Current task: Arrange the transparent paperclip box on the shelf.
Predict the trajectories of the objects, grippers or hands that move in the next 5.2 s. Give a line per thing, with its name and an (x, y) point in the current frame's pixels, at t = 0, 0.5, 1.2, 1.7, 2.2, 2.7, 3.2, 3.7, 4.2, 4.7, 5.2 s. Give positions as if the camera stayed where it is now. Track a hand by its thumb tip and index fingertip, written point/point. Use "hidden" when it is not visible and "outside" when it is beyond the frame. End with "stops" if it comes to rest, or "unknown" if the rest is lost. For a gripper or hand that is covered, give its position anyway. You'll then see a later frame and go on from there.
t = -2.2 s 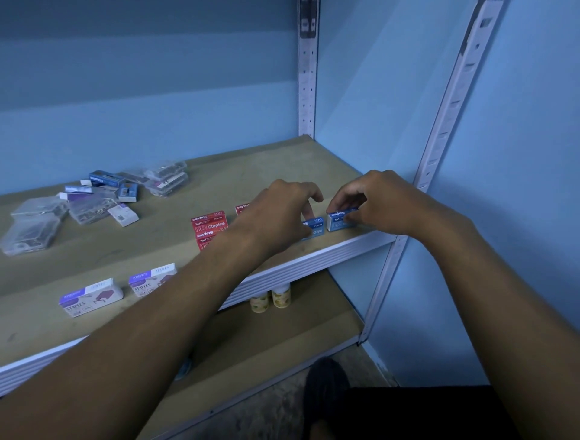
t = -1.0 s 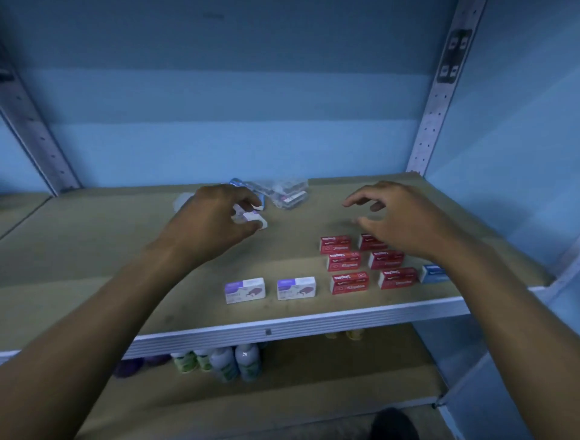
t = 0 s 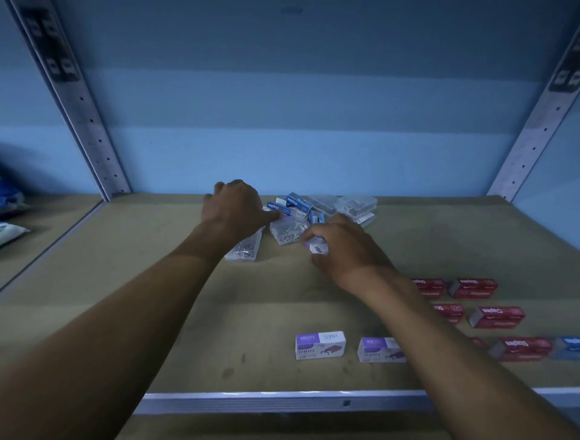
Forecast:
purple and white staple box: (317, 245) (318, 246) (344, 280) (352, 292) (350, 291) (354, 290) (377, 306) (379, 310) stops
purple and white staple box: hidden (267, 205) (285, 244) (291, 289) (294, 293) (306, 293) (324, 304) (325, 312) stops
clear paperclip box: (245, 246) (245, 246) (245, 246) (245, 246) (245, 246) (245, 246) (245, 246) (245, 246) (250, 243) (255, 240) (257, 239)
left hand: (284, 211)/(256, 212) (278, 213)/(260, 204) (305, 260)/(286, 247) (299, 302)/(295, 285) (298, 305)/(295, 282) (305, 296)/(312, 284) (327, 307)/(332, 295) (327, 316)/(332, 304) (298, 261)/(279, 232) (276, 258)/(260, 226) (263, 255)/(264, 228)
right hand: (316, 251)/(302, 241) (323, 251)/(304, 250) (364, 272)/(347, 267) (374, 282)/(355, 280) (368, 287)/(346, 273) (357, 293)/(345, 285) (380, 312)/(367, 302) (382, 315)/(367, 303) (363, 257)/(362, 218) (342, 215)/(339, 188) (351, 222)/(345, 205)

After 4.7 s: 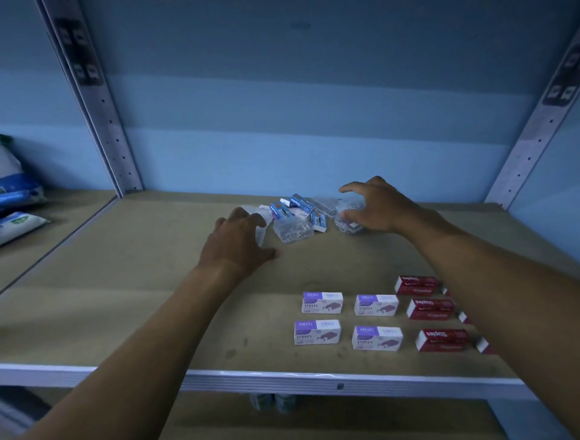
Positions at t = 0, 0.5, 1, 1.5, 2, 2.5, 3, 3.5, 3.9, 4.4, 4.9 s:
clear paperclip box: (259, 236) (261, 235) (291, 240) (301, 247) (313, 248) (312, 251) (302, 260) (300, 259) (297, 258) (213, 275) (179, 309)
clear paperclip box: (350, 206) (354, 208) (371, 234) (353, 262) (355, 264) (354, 264) (354, 263) (354, 262) (352, 259) (282, 263) (257, 305)
left hand: (278, 254)/(265, 224) (267, 250)/(268, 226) (294, 254)/(304, 220) (314, 264)/(317, 214) (331, 279)/(330, 234) (322, 275)/(332, 229) (310, 270)/(319, 237) (299, 260)/(310, 238) (295, 259)/(305, 237) (202, 281)/(217, 255) (161, 324)/(179, 293)
right hand: (343, 216)/(341, 191) (351, 223)/(345, 206) (371, 239)/(360, 224) (350, 263)/(350, 244) (354, 267)/(351, 247) (354, 268)/(351, 247) (354, 269)/(347, 244) (355, 267)/(346, 244) (353, 264)/(344, 242) (282, 269)/(274, 243) (245, 323)/(234, 296)

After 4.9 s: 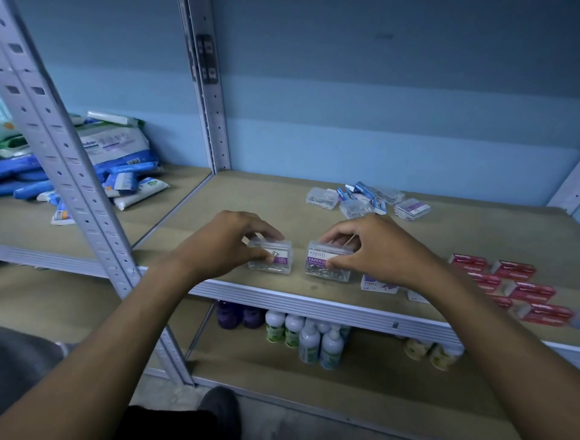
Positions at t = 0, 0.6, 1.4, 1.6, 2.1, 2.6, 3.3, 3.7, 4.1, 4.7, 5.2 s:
clear paperclip box: (322, 197) (322, 197) (330, 197) (331, 199) (325, 203) (332, 215) (337, 230) (330, 234) (329, 237) (337, 230) (324, 224)
clear paperclip box: (412, 209) (412, 209) (408, 207) (408, 206) (414, 209) (404, 220) (397, 229) (394, 231) (395, 231) (385, 237) (375, 231)
left hand: (270, 257)/(282, 239) (285, 258)/(294, 234) (332, 216)/(330, 200) (332, 214)/(327, 202) (324, 215)/(328, 194) (331, 234)/(338, 204) (338, 235)/(338, 223) (332, 248)/(338, 224) (338, 239)/(329, 226) (336, 230)/(343, 214) (325, 222)/(334, 208)
right hand: (329, 265)/(321, 245) (324, 259)/(323, 237) (393, 220)/(398, 193) (396, 216)/(403, 190) (411, 226)/(408, 187) (414, 229)/(376, 192) (400, 232)/(395, 207) (416, 236)/(394, 211) (396, 233)/(396, 214) (392, 240)/(382, 218) (376, 232)/(371, 211)

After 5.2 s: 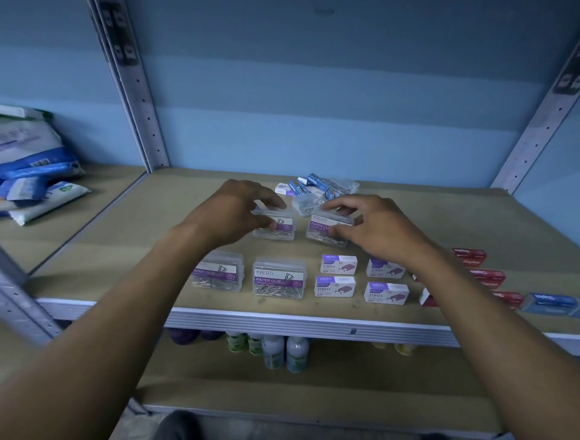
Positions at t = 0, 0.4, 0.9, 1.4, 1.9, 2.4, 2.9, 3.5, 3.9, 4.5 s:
clear paperclip box: (275, 224) (241, 237) (234, 242) (240, 246) stops
clear paperclip box: (328, 228) (290, 241) (284, 243) stops
clear paperclip box: (307, 203) (307, 203) (307, 203) (307, 203) (314, 201) (316, 205) (310, 202) (298, 224) (299, 227) (301, 219)
clear paperclip box: (343, 187) (343, 187) (343, 187) (345, 187) (347, 186) (341, 184) (359, 197) (353, 231) stops
left hand: (273, 222)/(282, 205) (235, 237)/(247, 219) (228, 242)/(242, 225) (258, 226)/(260, 200) (312, 212)/(307, 189) (315, 213)/(313, 194) (306, 188)/(312, 199) (288, 201)/(291, 218) (321, 216)/(305, 217) (321, 214)/(314, 202)
right hand: (329, 229)/(323, 206) (289, 244)/(282, 219) (283, 250)/(272, 229) (330, 208)/(332, 197) (350, 193)/(347, 177) (349, 190)/(342, 183) (379, 192)/(364, 189) (370, 220)/(356, 223) (353, 214)/(349, 210) (350, 232)/(341, 214)

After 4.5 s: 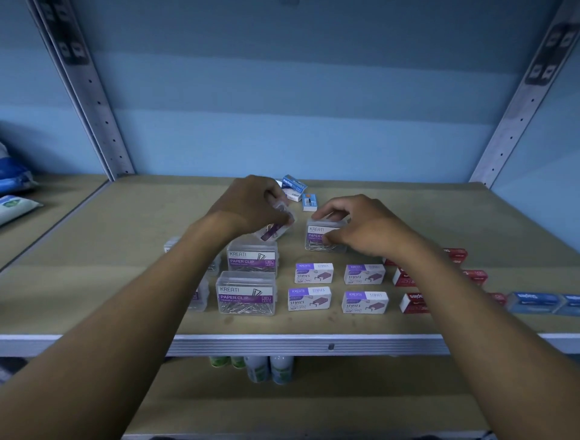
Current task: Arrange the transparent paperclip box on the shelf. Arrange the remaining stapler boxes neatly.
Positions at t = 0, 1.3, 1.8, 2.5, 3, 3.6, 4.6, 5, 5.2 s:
clear paperclip box: (275, 225) (241, 225) (198, 227) (201, 229) stops
clear paperclip box: (324, 235) (304, 231) (258, 228) (259, 229) (262, 233) (262, 233) (262, 233) (262, 233) hidden
blue staple box: (310, 202) (310, 202) hidden hidden hidden (309, 201) (320, 200) (350, 220) (353, 233)
blue staple box: (273, 192) (273, 192) (273, 192) (273, 192) (273, 192) (276, 196) (299, 193) (309, 191) (317, 213)
left hand: (293, 219)/(285, 207) (242, 219)/(247, 205) (197, 225)/(207, 214) (201, 223)/(213, 215) (214, 209)/(216, 203) (279, 191)/(274, 170) (295, 199)/(276, 185) (327, 199)/(302, 191) (336, 215)/(307, 202)
right hand: (325, 237)/(315, 218) (307, 231)/(298, 214) (260, 231)/(252, 214) (258, 230)/(250, 213) (293, 192)/(284, 187) (299, 202)/(305, 189) (322, 207)/(315, 196) (356, 216)/(345, 200) (364, 227)/(350, 208)

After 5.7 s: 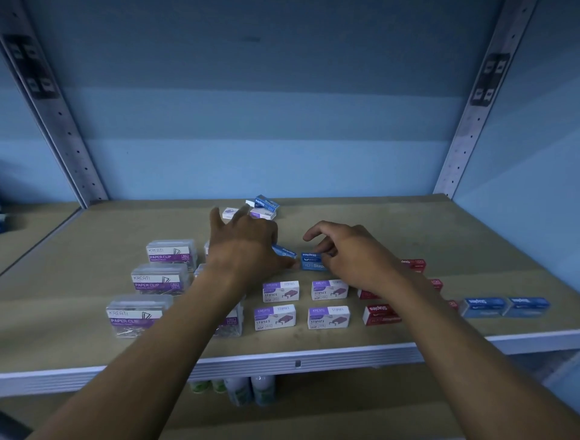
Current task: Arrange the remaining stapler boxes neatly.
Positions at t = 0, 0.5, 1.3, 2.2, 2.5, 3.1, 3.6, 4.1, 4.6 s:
blue staple box: (314, 261) (317, 263) (316, 264) (318, 262) (317, 262) (362, 233) (492, 259) (498, 281) (495, 284)
blue staple box: (284, 252) (283, 264) (282, 271) (282, 271) (283, 271) (303, 245) (443, 251) (468, 281) (470, 282)
left hand: (299, 257)/(272, 242) (278, 241)/(277, 243) (274, 275)/(279, 259) (279, 272)/(293, 247) (280, 271)/(296, 258) (298, 245)/(314, 238) (441, 255)/(456, 223) (464, 283)/(477, 256) (462, 284)/(474, 274)
right hand: (326, 254)/(306, 238) (329, 246)/(315, 237) (332, 262)/(315, 251) (316, 265)/(306, 251) (317, 265)/(308, 251) (365, 238)/(355, 228) (501, 266)/(483, 252) (505, 286)/(491, 273) (501, 289)/(487, 276)

